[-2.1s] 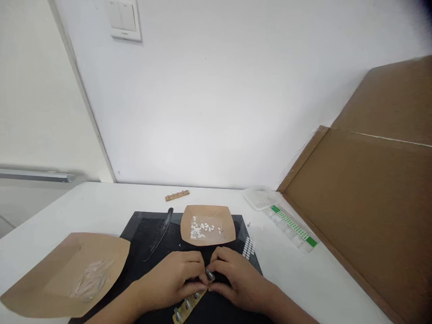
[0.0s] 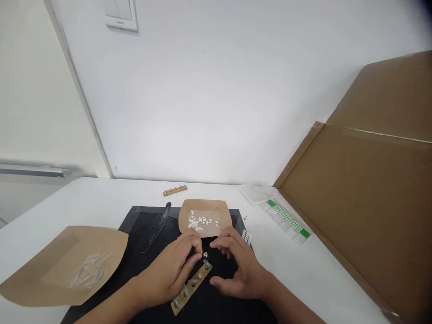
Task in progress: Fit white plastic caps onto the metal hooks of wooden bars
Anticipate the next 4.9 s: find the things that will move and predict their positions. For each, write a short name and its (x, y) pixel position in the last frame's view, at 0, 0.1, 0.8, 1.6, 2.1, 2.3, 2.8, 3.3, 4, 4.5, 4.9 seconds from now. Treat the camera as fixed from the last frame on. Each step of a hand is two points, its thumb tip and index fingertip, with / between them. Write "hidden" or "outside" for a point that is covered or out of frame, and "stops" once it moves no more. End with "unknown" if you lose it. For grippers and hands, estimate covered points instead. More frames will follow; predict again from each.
small metal hook with white tip: (205, 256) (207, 260) (213, 261) (211, 254) (210, 263) (210, 263) (210, 260) (210, 256) (209, 256) (206, 259) (206, 261)
left hand: (197, 252)/(200, 260) (199, 256)/(202, 264) (202, 263)/(208, 259) (205, 259)/(211, 255) (203, 265)/(209, 262) (203, 265)/(209, 262) (203, 261)/(208, 262) (204, 261)/(214, 256) (206, 260)/(211, 261) (204, 257)/(202, 269) (203, 260)/(198, 273)
right hand: (209, 283)/(210, 246) (210, 277)/(207, 255) (213, 264)/(208, 266) (217, 251)/(216, 270) (214, 253)/(220, 282) (215, 254)/(220, 281) (212, 265)/(211, 274) (214, 256)/(216, 272) (211, 255)/(212, 272) (208, 260)/(211, 278) (207, 262)/(210, 280)

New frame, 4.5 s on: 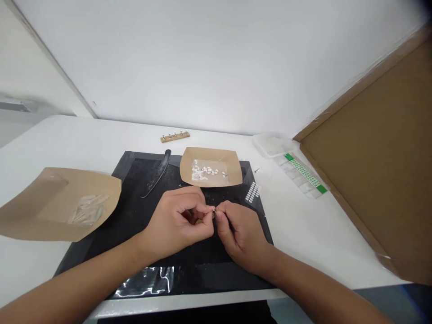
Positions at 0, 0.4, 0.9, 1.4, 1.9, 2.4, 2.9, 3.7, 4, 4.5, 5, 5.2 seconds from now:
small metal hook with white tip: (214, 212) (213, 213) (213, 214) (215, 213) (217, 218) (220, 223) (216, 232) (220, 219) (218, 221) (220, 219) (218, 214) (217, 213)
left hand: (211, 210)/(210, 222) (210, 212)/(204, 225) (211, 214)/(206, 224) (213, 218)/(210, 223) (213, 223)/(216, 221) (216, 227)/(215, 231) (213, 234)/(219, 236) (207, 217)/(217, 221) (208, 216)/(215, 221) (213, 216)/(223, 219) (211, 215)/(221, 216) (209, 213)/(218, 214)
right hand: (217, 212)/(219, 228) (215, 214)/(218, 230) (218, 210)/(218, 229) (221, 209)/(223, 232) (219, 213)/(219, 231) (223, 221)/(218, 227) (220, 227)/(216, 234) (223, 223)/(221, 231) (222, 222)/(223, 233) (223, 216)/(222, 228) (222, 215)/(220, 227) (220, 213)/(220, 226)

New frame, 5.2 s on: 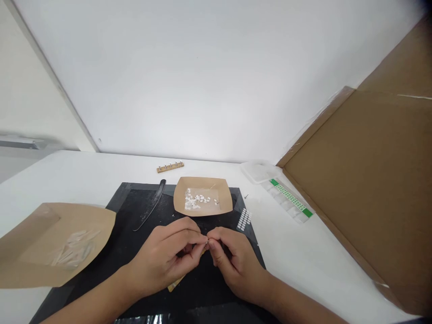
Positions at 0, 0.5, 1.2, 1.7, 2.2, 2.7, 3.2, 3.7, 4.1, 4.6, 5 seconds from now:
left hand: (199, 243)/(207, 244) (199, 242)/(205, 247) (198, 246)/(203, 249) (201, 252)/(201, 255) (203, 246)/(208, 247) (206, 251)/(210, 243) (207, 250)/(210, 245) (202, 247)/(212, 244) (200, 247)/(212, 244) (199, 244)/(208, 242) (200, 240)/(204, 243)
right hand: (210, 242)/(211, 256) (209, 243)/(207, 257) (206, 245)/(205, 259) (205, 244)/(205, 262) (210, 246)/(212, 260) (214, 243)/(210, 250) (215, 242)/(209, 243) (209, 246)/(212, 247) (206, 246)/(212, 250) (206, 245)/(210, 249) (205, 244)/(209, 248)

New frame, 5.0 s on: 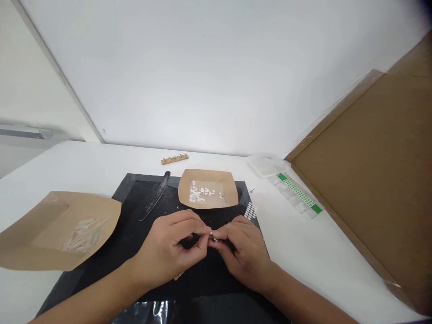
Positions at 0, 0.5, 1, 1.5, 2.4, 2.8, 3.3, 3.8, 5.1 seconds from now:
small metal hook with white tip: (213, 238) (212, 240) (207, 244) (207, 246) (213, 239) (211, 241) (209, 242) (211, 242) (214, 244)
left hand: (206, 233)/(210, 236) (204, 234)/(203, 243) (198, 238)/(194, 248) (198, 245)/(191, 251) (204, 239)/(207, 239) (204, 236)/(209, 241) (201, 239)/(201, 247) (208, 243)/(204, 244) (203, 245)/(209, 245)
right hand: (211, 237)/(215, 241) (211, 238)/(213, 243) (210, 239)/(212, 247) (205, 248)/(207, 251) (209, 242)/(213, 244) (209, 243)/(212, 246) (204, 247)/(207, 249) (204, 255)/(209, 254) (210, 246)/(215, 247)

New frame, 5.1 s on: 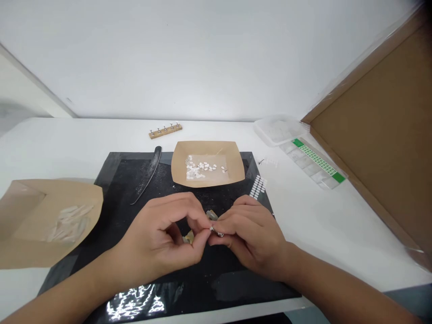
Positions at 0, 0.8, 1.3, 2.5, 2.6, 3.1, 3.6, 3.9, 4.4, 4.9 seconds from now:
small metal hook with white tip: (216, 232) (212, 240) (214, 243) (218, 243) (220, 242) (215, 230) (215, 227) (217, 220) (216, 216) (215, 214)
left hand: (202, 233)/(209, 234) (204, 238)/(218, 238) unknown
right hand: (210, 236)/(217, 235) (215, 232)/(214, 233) (213, 238)/(216, 242) (213, 246)/(219, 246) (214, 247)/(220, 248) (221, 231)/(217, 234) (216, 226)/(214, 230) (224, 217)/(219, 223) (228, 210)/(221, 218) (226, 209)/(222, 216)

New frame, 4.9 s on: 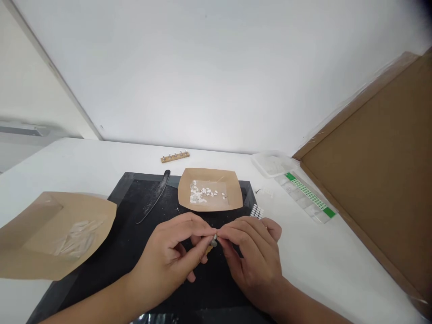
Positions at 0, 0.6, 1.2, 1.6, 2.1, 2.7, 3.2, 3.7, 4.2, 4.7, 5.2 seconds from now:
small metal hook with white tip: (215, 237) (213, 240) (210, 242) (214, 241) (214, 244) (216, 240) (218, 247) (216, 247) (215, 243) stops
left hand: (208, 241)/(219, 236) (208, 242)/(208, 238) (209, 245)/(200, 249) (212, 240)/(199, 241) (215, 245)/(206, 240) (212, 242)/(214, 243) (211, 249)/(218, 251) (211, 251)/(216, 252) (209, 245)/(210, 246) (208, 245)/(211, 243) (213, 245)/(210, 241)
right hand: (225, 233)/(221, 239) (220, 239)/(222, 250) (217, 242)/(219, 252) (220, 242)/(221, 246) (222, 243)/(223, 250) (219, 246)/(224, 255) (217, 256)/(222, 264) (215, 255)/(219, 263) (211, 252)/(217, 245) (217, 247)/(215, 243) (219, 246)/(215, 245)

